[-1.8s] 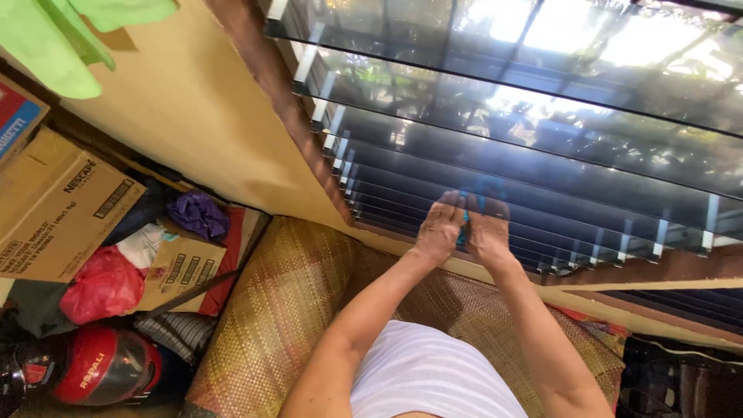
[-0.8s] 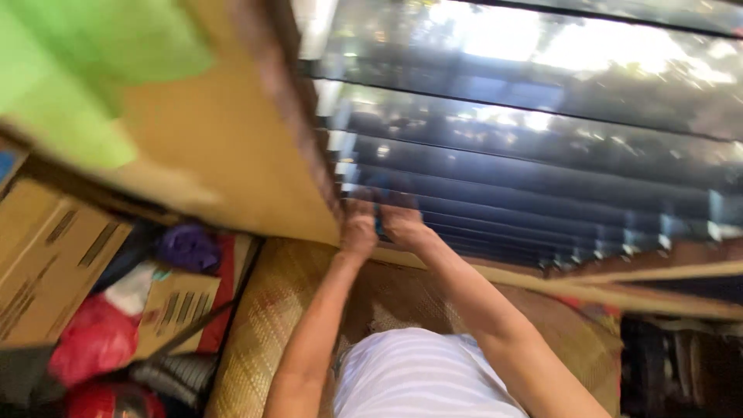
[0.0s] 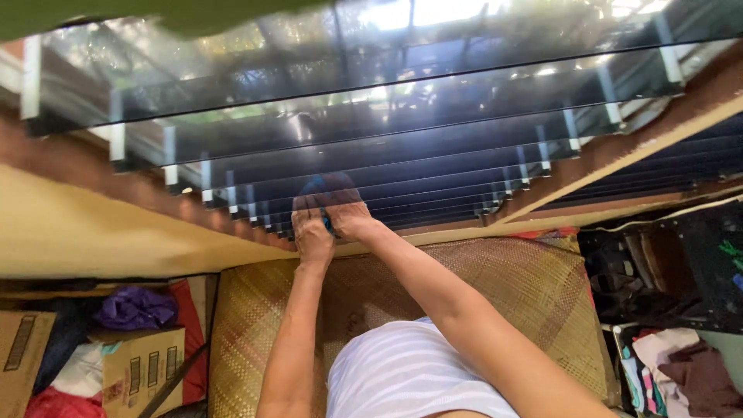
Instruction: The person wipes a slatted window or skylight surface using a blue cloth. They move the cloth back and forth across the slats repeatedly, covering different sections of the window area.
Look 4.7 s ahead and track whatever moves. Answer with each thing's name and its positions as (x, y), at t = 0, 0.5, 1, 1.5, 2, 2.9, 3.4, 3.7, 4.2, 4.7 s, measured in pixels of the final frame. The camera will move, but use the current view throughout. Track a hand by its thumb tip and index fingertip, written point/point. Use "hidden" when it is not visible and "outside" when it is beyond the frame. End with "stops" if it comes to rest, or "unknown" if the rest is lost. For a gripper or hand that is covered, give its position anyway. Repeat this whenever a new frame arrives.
blue cloth: (324, 211) (399, 199) (458, 191) (494, 190) (485, 191) (368, 207) (304, 219) (278, 219) (274, 221) (326, 216)
left hand: (322, 224)/(314, 192) (391, 218)/(385, 189) (448, 215)/(444, 174) (498, 197)/(497, 172) (478, 200)/(479, 177) (371, 213)/(365, 194) (303, 228)/(302, 205) (282, 230)/(280, 205) (271, 225)/(271, 221) (326, 224)/(318, 198)
right hand: (314, 218)/(304, 197) (396, 208)/(387, 193) (462, 195)/(457, 184) (483, 193)/(490, 200) (480, 186)/(485, 187) (351, 203)/(355, 203) (294, 222)/(291, 211) (266, 221)/(259, 208) (273, 222)/(268, 212) (315, 231)/(314, 211)

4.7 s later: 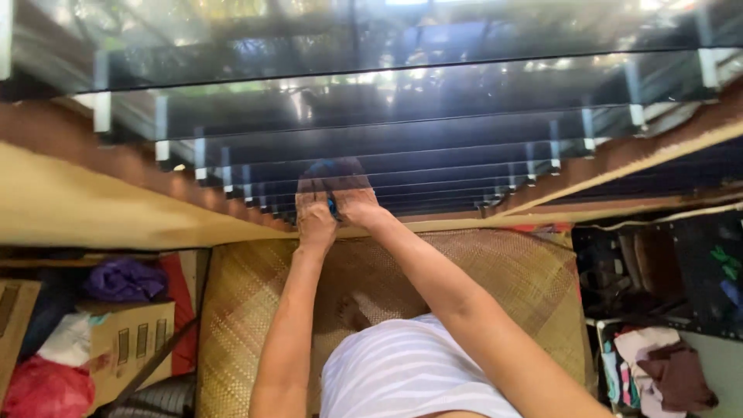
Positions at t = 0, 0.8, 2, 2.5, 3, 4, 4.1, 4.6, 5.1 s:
blue cloth: (331, 197) (428, 185) (505, 179) (432, 181) (360, 184) (245, 215) (252, 208) (257, 174) (275, 175)
left hand: (329, 205)/(323, 177) (418, 203)/(420, 175) (498, 191)/(502, 172) (431, 196)/(429, 175) (359, 202)/(351, 179) (238, 251)/(227, 228) (248, 229)/(239, 207) (251, 192)/(255, 180) (280, 194)/(265, 167)
right hand: (319, 212)/(319, 192) (420, 189)/(414, 169) (501, 185)/(501, 179) (428, 195)/(423, 171) (362, 196)/(353, 177) (264, 234)/(237, 219) (267, 215)/(240, 199) (251, 162)/(261, 160) (275, 189)/(263, 171)

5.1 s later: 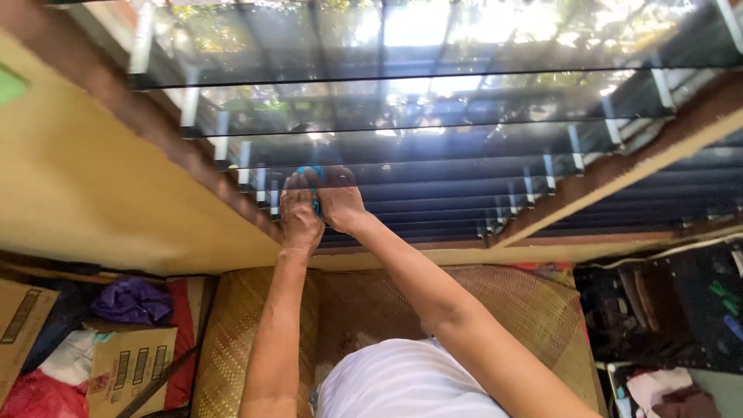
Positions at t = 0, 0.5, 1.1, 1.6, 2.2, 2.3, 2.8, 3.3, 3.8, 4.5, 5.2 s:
blue cloth: (313, 186) (389, 185) (445, 186) (501, 184) (532, 181) (530, 182) (511, 180) (443, 184) (369, 185) (281, 193) (297, 192)
left hand: (315, 204)/(304, 180) (379, 212)/(377, 178) (431, 213)/(433, 177) (481, 209)/(488, 176) (529, 191)/(531, 185) (526, 196)/(533, 189) (506, 196)/(506, 175) (436, 201)/(439, 184) (367, 214)/(369, 188) (282, 212)/(278, 193) (296, 214)/(287, 185)
right hand: (316, 195)/(305, 180) (386, 195)/(376, 180) (444, 196)/(437, 179) (500, 194)/(498, 179) (520, 189)/(519, 189) (520, 193)/(520, 189) (507, 190)/(502, 170) (444, 192)/(437, 187) (364, 195)/(359, 191) (280, 203)/(280, 198) (297, 203)/(279, 184)

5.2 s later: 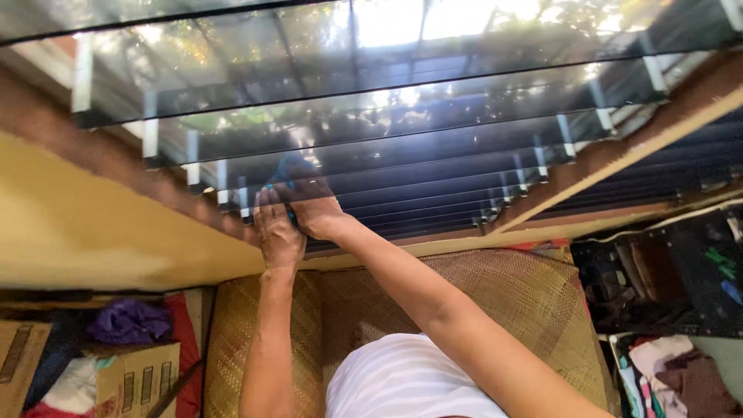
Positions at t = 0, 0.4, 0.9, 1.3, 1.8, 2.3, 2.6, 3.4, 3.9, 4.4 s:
blue cloth: (286, 194) (346, 190) (418, 185) (473, 176) (522, 171) (528, 174) (515, 175) (391, 196) (307, 207) (265, 209)
left hand: (287, 216)/(274, 187) (343, 218)/(333, 184) (412, 211)/(408, 179) (455, 206)/(461, 172) (505, 192)/(509, 165) (501, 198)/(512, 163) (490, 200)/(500, 165) (388, 219)/(382, 191) (312, 222)/(296, 204) (272, 230)/(258, 205)
right hand: (286, 205)/(265, 188) (349, 203)/(333, 184) (406, 196)/(404, 181) (470, 188)/(460, 176) (518, 183)/(514, 171) (529, 175)/(531, 169) (511, 183)/(512, 167) (390, 209)/(378, 185) (293, 220)/(292, 209) (265, 226)/(238, 207)

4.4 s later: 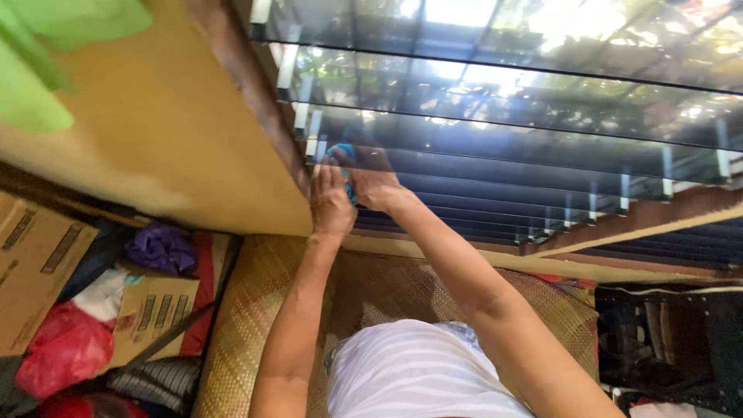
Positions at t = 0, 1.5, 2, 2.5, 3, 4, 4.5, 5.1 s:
blue cloth: (345, 166) (476, 186) (542, 194) (594, 198) (597, 197) (475, 181) (405, 174) (345, 173)
left hand: (342, 189)/(336, 161) (460, 211)/(463, 177) (509, 221)/(525, 183) (559, 225)/(581, 188) (581, 218)/(592, 187) (464, 206)/(469, 171) (403, 193)/(398, 168) (342, 197)/(345, 175)
right hand: (344, 182)/(324, 156) (480, 193)/(470, 174) (546, 200)/(538, 183) (597, 206)/(602, 206) (590, 206)/(594, 179) (467, 183)/(473, 191) (398, 190)/(399, 182) (354, 176)/(354, 185)

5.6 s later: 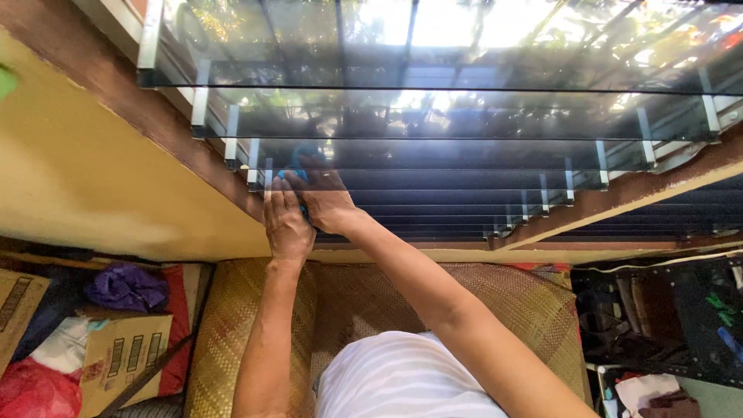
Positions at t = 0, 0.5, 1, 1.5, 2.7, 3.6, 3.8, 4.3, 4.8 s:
blue cloth: (294, 182) (351, 186) (432, 188) (503, 192) (549, 188) (446, 185) (425, 184) (360, 185) (304, 185)
left hand: (296, 211)/(286, 178) (349, 216)/(341, 184) (421, 222)/(422, 184) (476, 222)/(484, 182) (535, 214)/(543, 177) (438, 215)/(441, 179) (420, 212)/(418, 177) (361, 207)/(351, 180) (308, 206)/(295, 182)
right hand: (295, 199)/(276, 176) (350, 204)/(333, 181) (432, 201)/(420, 186) (514, 200)/(501, 183) (543, 198)/(543, 170) (445, 198)/(441, 187) (418, 194)/(420, 199) (355, 198)/(350, 190) (303, 197)/(293, 186)

